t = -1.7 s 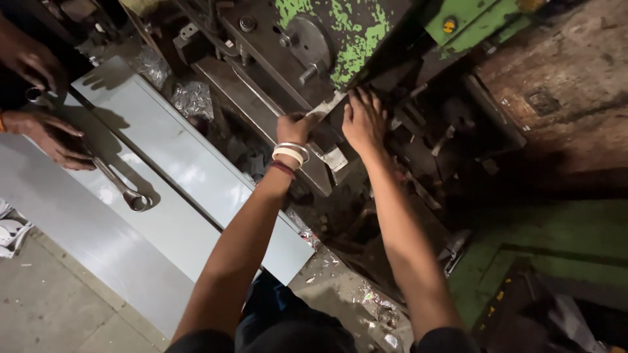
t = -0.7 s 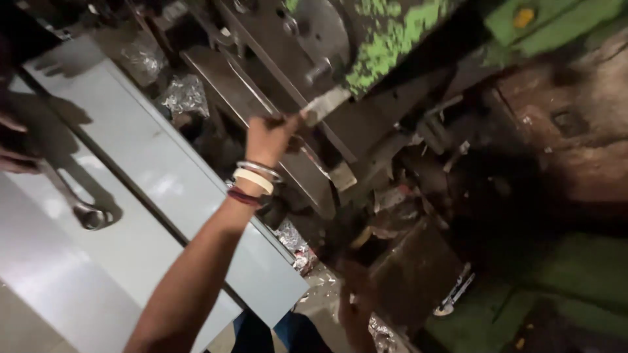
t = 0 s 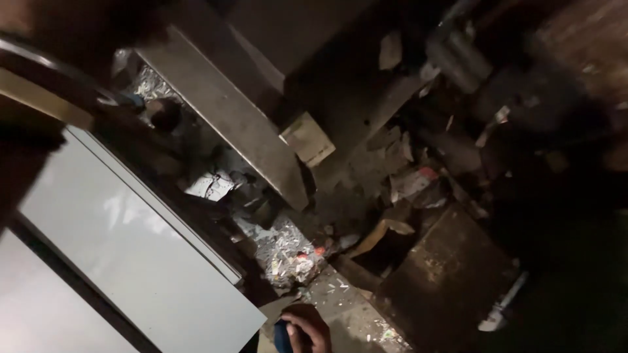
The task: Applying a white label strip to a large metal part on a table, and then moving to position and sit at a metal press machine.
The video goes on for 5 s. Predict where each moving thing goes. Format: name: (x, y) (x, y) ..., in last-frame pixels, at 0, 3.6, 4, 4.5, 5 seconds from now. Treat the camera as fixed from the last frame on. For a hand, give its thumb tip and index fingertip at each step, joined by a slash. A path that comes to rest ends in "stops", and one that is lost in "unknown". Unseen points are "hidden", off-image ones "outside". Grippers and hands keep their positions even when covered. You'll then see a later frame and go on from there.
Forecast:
left hand: (292, 309)/(289, 302) (208, 48)/(187, 27) outside unknown
right hand: (290, 322)/(287, 315) (314, 314)/(313, 296) (329, 300)/(332, 275) (344, 283)/(350, 297) (374, 218)/(367, 214)

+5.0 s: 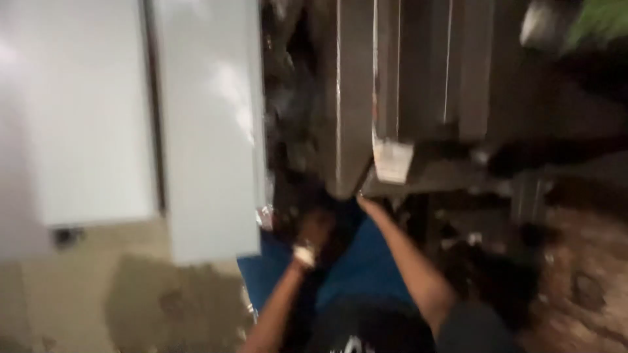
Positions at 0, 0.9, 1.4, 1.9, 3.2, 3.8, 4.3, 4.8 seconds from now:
left hand: (330, 229)/(327, 221) (323, 149)/(320, 146) (357, 151)/(351, 141) (361, 153)/(367, 152) (360, 170)/(358, 167) (369, 164)/(372, 164) (370, 163)/(373, 163) (372, 163)/(375, 161)
right hand: (361, 202)/(360, 194) (368, 169)/(376, 159) (378, 156)/(390, 149) (372, 159)/(374, 153) (378, 179)/(379, 176) (383, 174)/(387, 168) stops

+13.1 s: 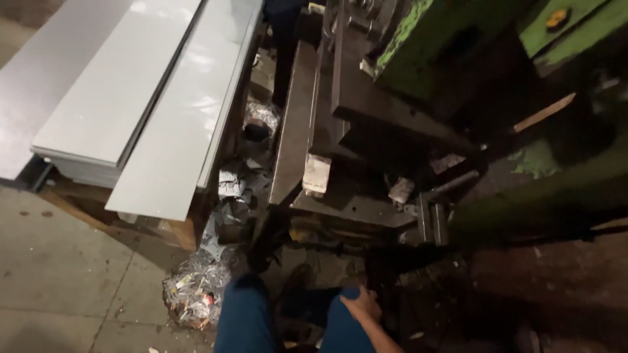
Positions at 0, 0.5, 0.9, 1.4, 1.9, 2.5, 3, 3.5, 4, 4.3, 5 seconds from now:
right hand: (341, 297)/(361, 286) (355, 294)/(376, 285) (351, 312)/(368, 305) (357, 299)/(370, 289) (373, 316)/(367, 306) (373, 328)/(365, 317) (378, 327)/(372, 317) (370, 313)/(371, 308) (373, 299)/(373, 310) (377, 300)/(376, 309) (377, 302)/(375, 310)

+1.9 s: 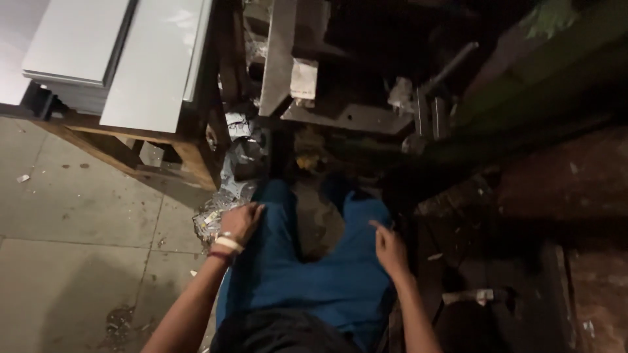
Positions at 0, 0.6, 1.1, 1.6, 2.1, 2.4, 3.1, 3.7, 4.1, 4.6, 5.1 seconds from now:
left hand: (262, 207)/(256, 212) (278, 263)/(276, 262) (263, 284)/(251, 268) unknown
right hand: (377, 232)/(372, 222) (375, 245)/(368, 233) (380, 244)/(375, 234) (375, 229)/(378, 224) (379, 215)/(381, 225) (383, 216)/(384, 224) (383, 218)/(383, 225) (383, 214)/(384, 220) (381, 214)/(383, 220) stops

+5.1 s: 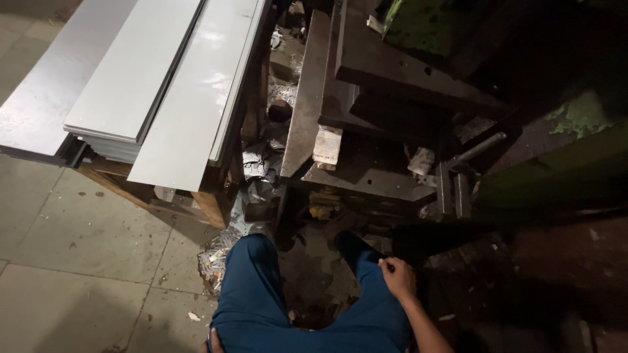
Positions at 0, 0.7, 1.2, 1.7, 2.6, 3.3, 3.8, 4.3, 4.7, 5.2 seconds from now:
left hand: (217, 323)/(212, 318) outside/(204, 335) outside/(208, 328) (211, 340)/(206, 329) (216, 342)/(211, 329) (213, 344)/(209, 331) (212, 344)/(210, 332) (212, 340)/(208, 329) (212, 338)/(208, 328) (212, 334)/(208, 323)

